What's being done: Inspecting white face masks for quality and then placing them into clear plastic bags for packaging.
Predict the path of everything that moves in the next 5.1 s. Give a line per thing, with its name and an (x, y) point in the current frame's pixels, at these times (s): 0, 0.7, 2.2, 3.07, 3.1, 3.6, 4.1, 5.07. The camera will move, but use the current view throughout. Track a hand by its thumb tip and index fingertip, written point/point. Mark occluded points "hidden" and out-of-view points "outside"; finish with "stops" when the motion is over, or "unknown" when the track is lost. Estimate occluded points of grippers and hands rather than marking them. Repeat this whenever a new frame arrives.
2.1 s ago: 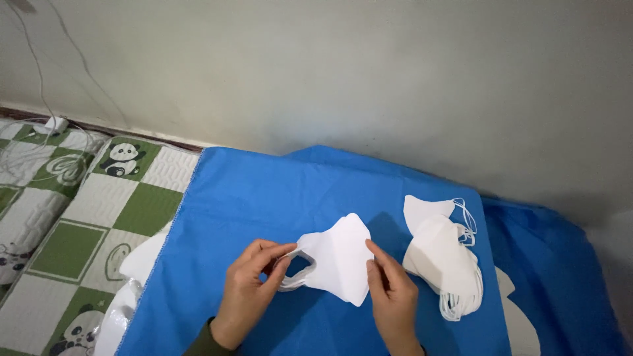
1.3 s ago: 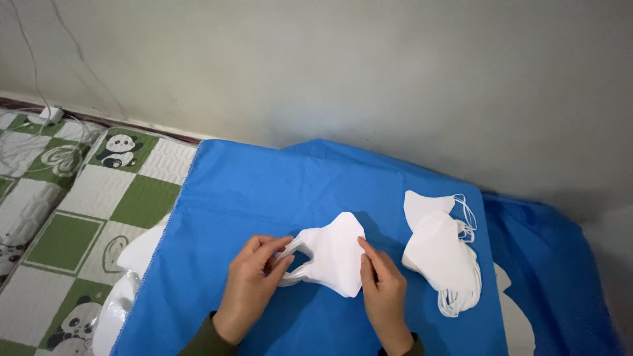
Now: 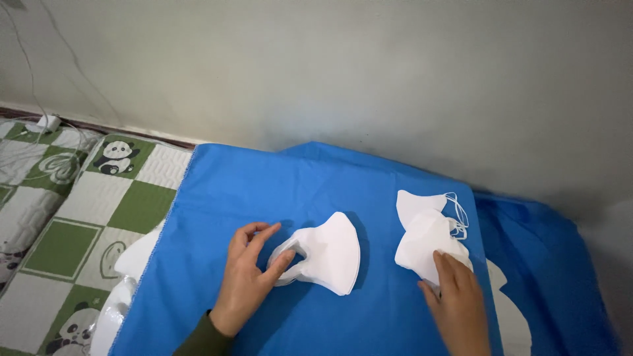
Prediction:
stack of white face masks: (324, 255) (324, 255) (329, 255) (333, 288) (333, 289) (336, 293) (338, 295) (347, 288)
white face mask: (428, 243) (421, 261) (333, 245) hidden hidden hidden hidden hidden
left hand: (293, 255)/(279, 229) (301, 263)/(285, 219) (324, 249)/(308, 227) (331, 297)/(333, 273) (332, 298)/(333, 275) (337, 306)/(336, 280) (343, 304)/(336, 281) (304, 301)/(303, 272)
right hand: (418, 286)/(435, 253) (436, 294)/(443, 281) (349, 247)/(355, 226) (340, 314)/(357, 260) (340, 317)/(357, 260) (338, 327)/(354, 267) (352, 333)/(364, 261) (371, 296)/(387, 267)

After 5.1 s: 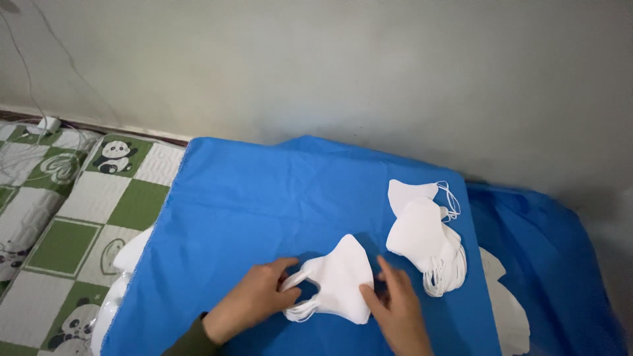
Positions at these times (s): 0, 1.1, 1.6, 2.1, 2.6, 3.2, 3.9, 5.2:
stack of white face masks: (338, 281) (341, 283) (341, 283) (341, 283) (341, 283) (336, 286) (336, 291) (305, 266)
clear plastic bag: hidden hidden hidden (469, 267) (341, 221) (295, 206) (296, 207) (303, 214)
left hand: (295, 294)/(296, 267) (285, 310)/(280, 281) (275, 311)/(274, 278) (308, 287)/(305, 235) (278, 231)/(282, 219) (288, 261)/(287, 246) (286, 228)/(292, 211) (290, 253)/(257, 210)

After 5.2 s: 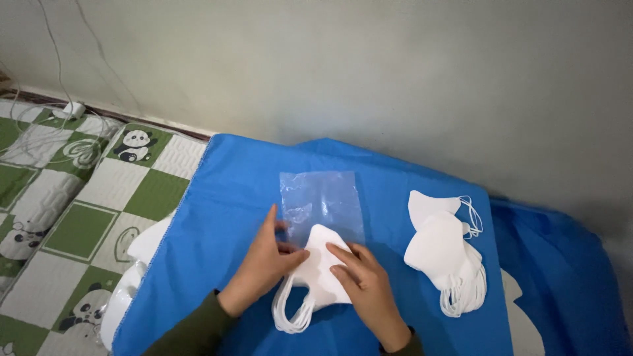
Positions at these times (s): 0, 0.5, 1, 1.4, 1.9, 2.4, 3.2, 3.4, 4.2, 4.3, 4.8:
stack of white face masks: (322, 269) (318, 268) (313, 262) (312, 251) (314, 237) (319, 242) (320, 233) stops
clear plastic bag: (320, 215) (313, 218) (311, 218) (312, 214) (307, 216) (310, 225) (314, 242) (315, 243) (317, 239) stops
left hand: (305, 254)/(274, 207) (307, 261)/(304, 235) (294, 247)/(298, 236) (285, 253)/(293, 241) (289, 259)/(293, 239) (297, 282)/(302, 250) (296, 299)/(276, 248) (274, 292)/(269, 241) (291, 256)/(298, 237) (295, 266)/(301, 239) (292, 269)/(299, 259)
right hand: (332, 271)/(329, 246) (316, 295)/(327, 250) (332, 279)/(329, 243) (332, 256)/(320, 231) (327, 243)/(306, 221) (329, 254)/(310, 222) (331, 260)/(321, 223) (335, 267)/(322, 235) (333, 299)/(315, 278) (332, 298)/(317, 276) (342, 317)/(327, 288)

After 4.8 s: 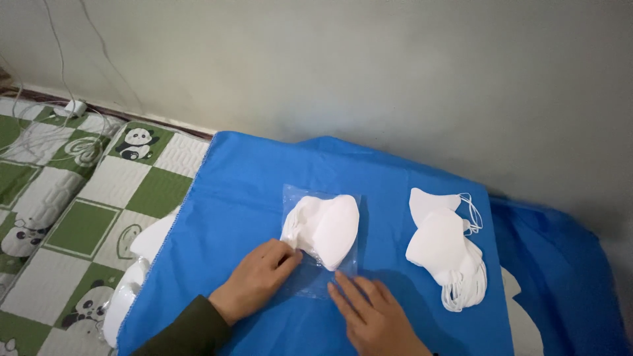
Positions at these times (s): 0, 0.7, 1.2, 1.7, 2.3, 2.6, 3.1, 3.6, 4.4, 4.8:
stack of white face masks: (323, 229) (324, 228) (323, 226) (323, 230) (364, 291) (383, 314) (366, 305) (356, 304) (349, 297) (352, 298)
clear plastic bag: (320, 238) (321, 228) (320, 226) (319, 230) (360, 292) (380, 315) (364, 306) (354, 305) (347, 297) (350, 300)
left hand: (293, 267)/(300, 257) (291, 273)/(293, 262) (291, 247)/(283, 247) (297, 251)/(288, 230) (339, 330)/(343, 281) (353, 351)/(370, 300) (337, 339)/(349, 293) (325, 330)/(338, 291) (317, 326)/(330, 288) (323, 333)/(336, 291)
right hand: (343, 315)/(329, 287) (352, 274)/(346, 265) (347, 248)/(346, 258) (349, 251)/(348, 261) (411, 310)/(410, 279) (404, 338)/(403, 310) (388, 326)/(384, 315) (379, 320)/(375, 312) (369, 321)/(369, 303) (373, 320)/(378, 300)

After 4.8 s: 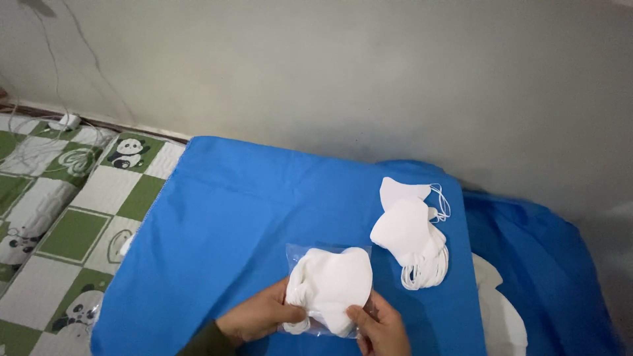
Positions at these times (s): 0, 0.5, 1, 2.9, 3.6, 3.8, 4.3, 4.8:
stack of white face masks: (331, 287) (191, 210) (133, 256) hidden hidden hidden hidden hidden
clear plastic bag: (329, 289) (194, 212) (132, 259) hidden hidden hidden hidden hidden
white face mask: (404, 227) (404, 227) (404, 227) (404, 227) (407, 223) (405, 223) (427, 229) (320, 228)
left hand: (300, 317)/(316, 280) (175, 254)/(183, 210) (122, 289)/(115, 290) (242, 187)/(227, 163) (254, 214)/(236, 187) (254, 212)/(237, 184) (255, 211)/(235, 184) (276, 215)/(297, 231)
right hand: (351, 307)/(358, 290) (351, 316)/(356, 292) (351, 323)/(351, 304) (426, 326)/(450, 296) (386, 228)/(400, 205) (395, 225)/(398, 210) (433, 233)/(431, 203) (345, 252)/(345, 223)

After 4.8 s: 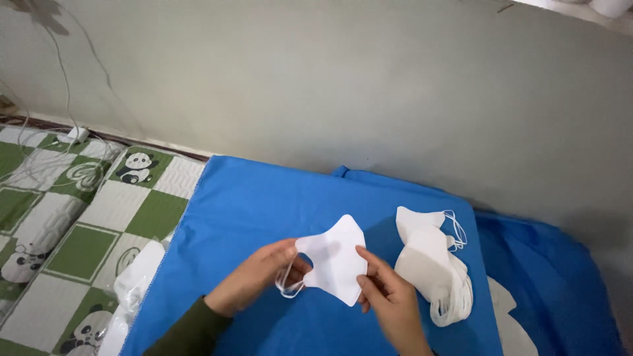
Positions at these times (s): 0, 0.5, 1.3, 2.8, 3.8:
white face mask: (425, 259) (425, 259) (426, 257) (331, 268) (329, 265)
left hand: (289, 246)/(309, 258) (284, 257)/(288, 245) (292, 267)/(292, 249) (294, 280)/(304, 242) (285, 264)/(291, 253)
right hand: (360, 282)/(358, 251) (353, 279)/(354, 254) (386, 252)/(424, 234) (366, 281)/(369, 256) (349, 281)/(355, 259)

